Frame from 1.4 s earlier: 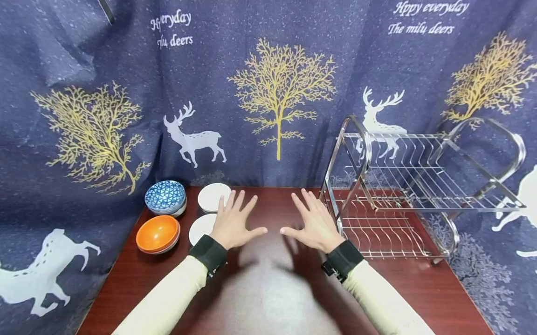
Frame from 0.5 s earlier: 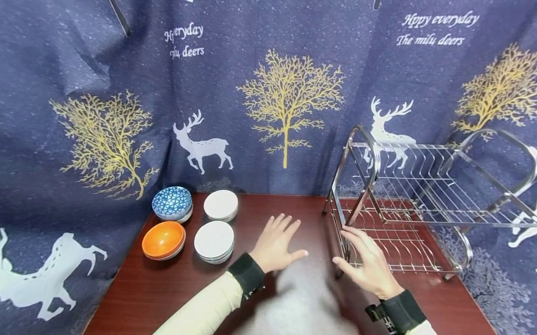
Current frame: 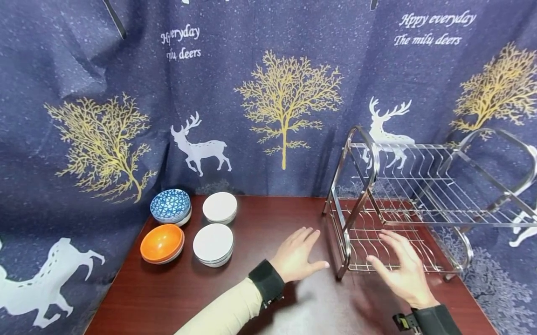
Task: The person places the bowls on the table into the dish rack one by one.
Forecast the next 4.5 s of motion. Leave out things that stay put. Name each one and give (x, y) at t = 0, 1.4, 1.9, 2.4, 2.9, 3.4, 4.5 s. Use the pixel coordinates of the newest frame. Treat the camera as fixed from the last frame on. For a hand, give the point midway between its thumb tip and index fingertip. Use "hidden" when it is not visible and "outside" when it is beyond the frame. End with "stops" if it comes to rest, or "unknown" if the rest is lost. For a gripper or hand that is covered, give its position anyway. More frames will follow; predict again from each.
two-tier metal dish rack: (415, 206) (415, 206) (415, 204) (415, 204) (414, 203) (410, 202) (395, 200)
left hand: (323, 249) (350, 261) (349, 259) (349, 260) (348, 260) (344, 259) (331, 258)
right hand: (375, 249) (469, 242) (472, 251) (468, 250) (466, 250) (462, 248) (448, 245)

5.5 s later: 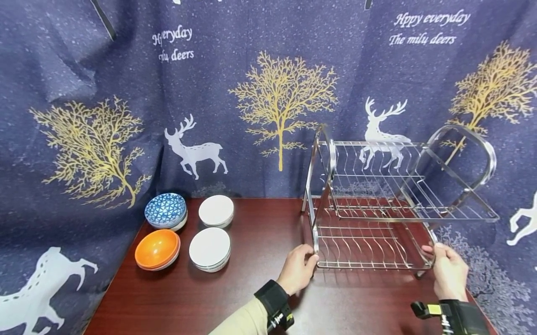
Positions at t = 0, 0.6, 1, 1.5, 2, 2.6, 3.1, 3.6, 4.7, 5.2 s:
two-tier metal dish rack: (380, 201) (370, 199) (364, 198) (356, 197) (347, 197) (339, 196) (333, 195) (328, 195) (315, 193) (310, 192)
left hand: (316, 258) (306, 257) (301, 256) (292, 253) (285, 252) (276, 250) (271, 250) (267, 249) (257, 250) (251, 249)
right hand: (433, 244) (424, 245) (418, 244) (410, 243) (402, 242) (392, 241) (385, 240) (381, 238) (367, 234) (361, 232)

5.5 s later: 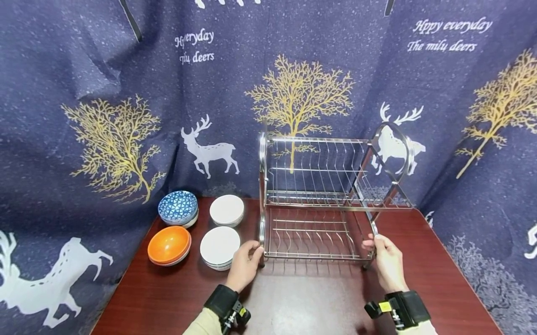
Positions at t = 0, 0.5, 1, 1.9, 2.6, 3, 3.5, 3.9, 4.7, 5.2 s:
right hand: (372, 237) (372, 237) (371, 235) (327, 233) (282, 232) (267, 233) (262, 234) (260, 237) stops

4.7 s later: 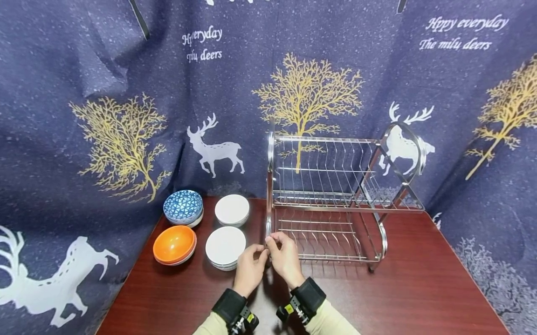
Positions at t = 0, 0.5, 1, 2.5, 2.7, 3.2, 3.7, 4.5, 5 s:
white bowl: (226, 246) (226, 246) (226, 246) (226, 246) (226, 246) (227, 244) (227, 244) (228, 243) (241, 250)
left hand: (266, 252) (263, 250) (230, 239) (206, 248) (206, 246) (207, 240) (207, 238) (208, 235) (221, 237)

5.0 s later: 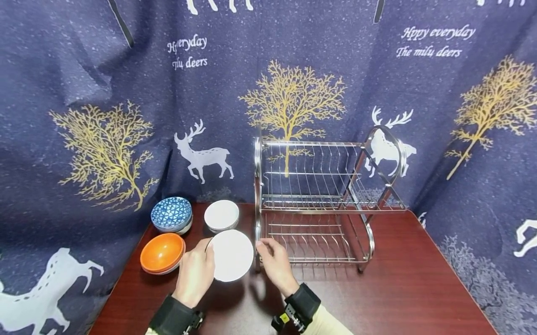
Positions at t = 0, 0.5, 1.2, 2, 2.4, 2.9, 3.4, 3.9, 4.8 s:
white bowl: (230, 255) (237, 260) (243, 262) (264, 256) (283, 244) (292, 227) (289, 219) (288, 213) (281, 208)
left hand: (209, 243) (220, 245) (225, 247) (234, 244) (249, 246) (256, 246) stops
right hand: (256, 243) (256, 249) (260, 254) (280, 250) (297, 237) (308, 223) (297, 213) (290, 210) (279, 215)

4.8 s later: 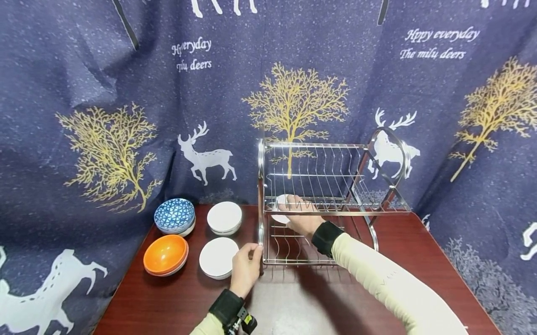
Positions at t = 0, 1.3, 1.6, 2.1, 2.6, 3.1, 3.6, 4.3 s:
right hand: (282, 216) (284, 218) (284, 218) (281, 221) (279, 221) (274, 220) (267, 226) (262, 235)

